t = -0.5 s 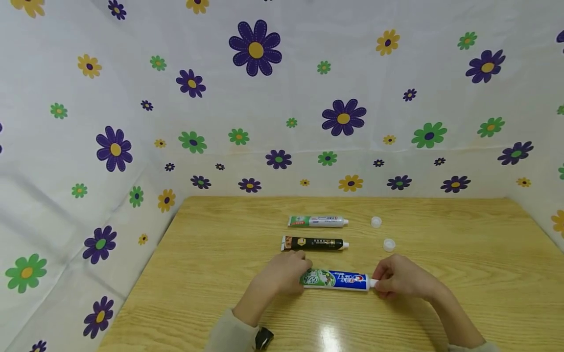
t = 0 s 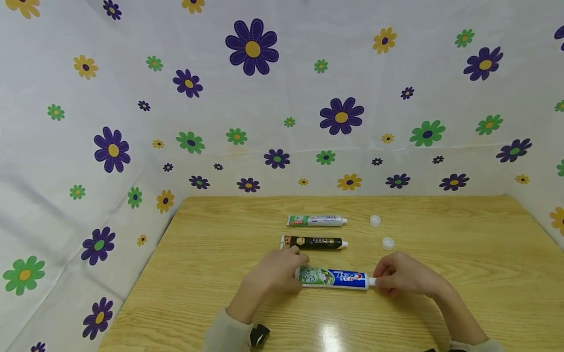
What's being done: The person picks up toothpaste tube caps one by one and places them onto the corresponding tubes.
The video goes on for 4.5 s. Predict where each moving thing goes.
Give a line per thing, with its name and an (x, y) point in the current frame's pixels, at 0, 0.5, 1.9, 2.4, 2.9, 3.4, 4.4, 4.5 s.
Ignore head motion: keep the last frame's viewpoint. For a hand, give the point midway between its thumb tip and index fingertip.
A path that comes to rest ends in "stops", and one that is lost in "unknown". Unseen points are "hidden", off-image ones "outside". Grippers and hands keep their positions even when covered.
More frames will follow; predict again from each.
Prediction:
black toothpaste tube: (314, 242) (314, 242) (314, 243) (315, 243) (315, 239) (312, 233) (316, 223) (318, 223)
white toothpaste cap: (388, 242) (388, 242) (387, 244) (387, 245) (385, 245) (382, 243) (377, 229) (381, 227)
left hand: (293, 267) (282, 248) (302, 238) (303, 239) (304, 236) (299, 231) (302, 222) (303, 222)
right hand: (360, 276) (365, 253) (369, 243) (368, 244) (366, 243) (363, 239) (360, 227) (362, 226)

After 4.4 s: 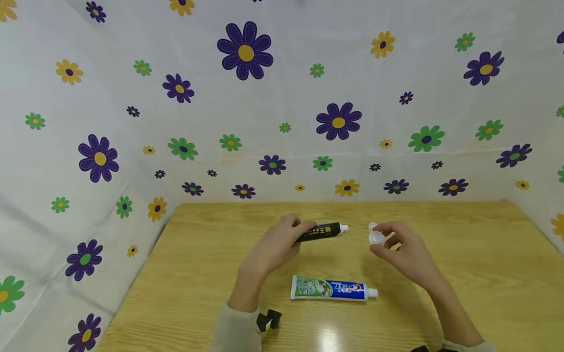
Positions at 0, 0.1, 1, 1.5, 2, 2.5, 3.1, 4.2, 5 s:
black toothpaste tube: (314, 232) (315, 232) (325, 239) (330, 241) stops
left hand: (298, 230) (299, 231) (311, 236) (314, 236) (318, 236) (323, 235) (320, 235) stops

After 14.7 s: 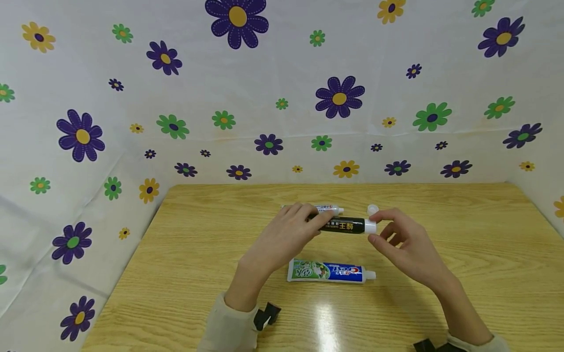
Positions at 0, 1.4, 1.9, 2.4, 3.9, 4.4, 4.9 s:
white toothpaste cap: (370, 226) (382, 222) (385, 223) (388, 220) (383, 215) (379, 217) (372, 225)
left hand: (317, 222) (303, 221) (300, 219) (294, 221) (297, 217) stops
right hand: (357, 226) (364, 221) (366, 220) (370, 217) (365, 214) (362, 215) (361, 220)

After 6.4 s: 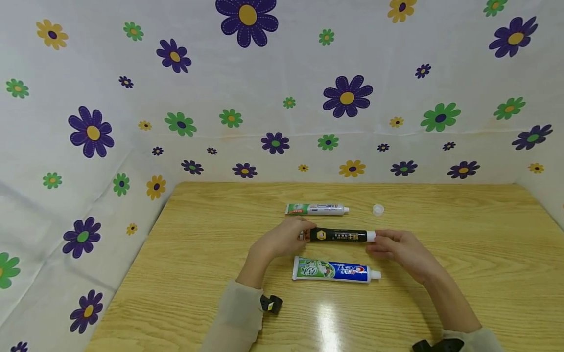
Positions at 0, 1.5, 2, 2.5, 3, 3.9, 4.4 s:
left hand: (301, 230) (302, 227) (301, 229) (299, 229) (294, 224) (298, 206) (300, 209)
right hand: (359, 231) (361, 232) (362, 231) (365, 229) (370, 225) (363, 207) (361, 208)

